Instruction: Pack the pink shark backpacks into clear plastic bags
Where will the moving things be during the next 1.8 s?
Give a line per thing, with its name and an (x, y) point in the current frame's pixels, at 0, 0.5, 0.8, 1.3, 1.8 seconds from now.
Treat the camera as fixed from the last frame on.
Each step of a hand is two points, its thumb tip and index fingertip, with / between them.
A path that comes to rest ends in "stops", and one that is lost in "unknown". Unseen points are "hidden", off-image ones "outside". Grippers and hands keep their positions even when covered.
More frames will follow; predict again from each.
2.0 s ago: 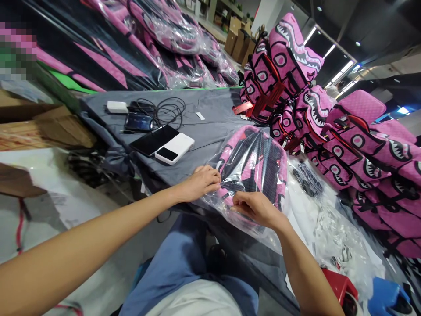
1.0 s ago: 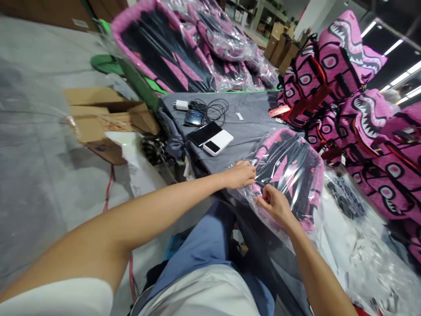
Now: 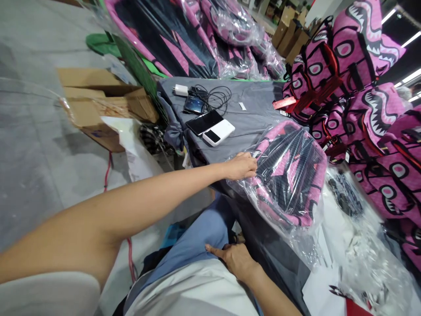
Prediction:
right hand: (222, 258)/(206, 247) (217, 239)/(207, 224) (220, 241)/(208, 228) (213, 251)/(208, 240) (213, 253)/(201, 242)

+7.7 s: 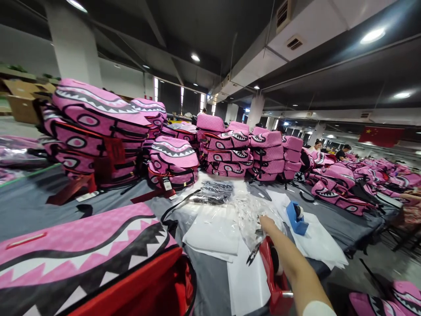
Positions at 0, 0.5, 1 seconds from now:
pink shark backpack with red lining: (89, 263) (89, 263) outside

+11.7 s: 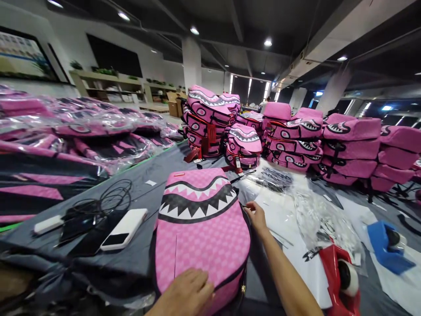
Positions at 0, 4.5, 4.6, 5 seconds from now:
pink shark backpack with red lining: (201, 233) (205, 222) stops
translucent white wrapping paper sheet: hidden (300, 269) (300, 270) (258, 287)
left hand: (200, 284)/(199, 289) outside outside (256, 295)/(258, 297)
right hand: (245, 206)/(246, 207) (311, 257)/(313, 264) (308, 259)/(310, 265) (263, 293)/(262, 285)

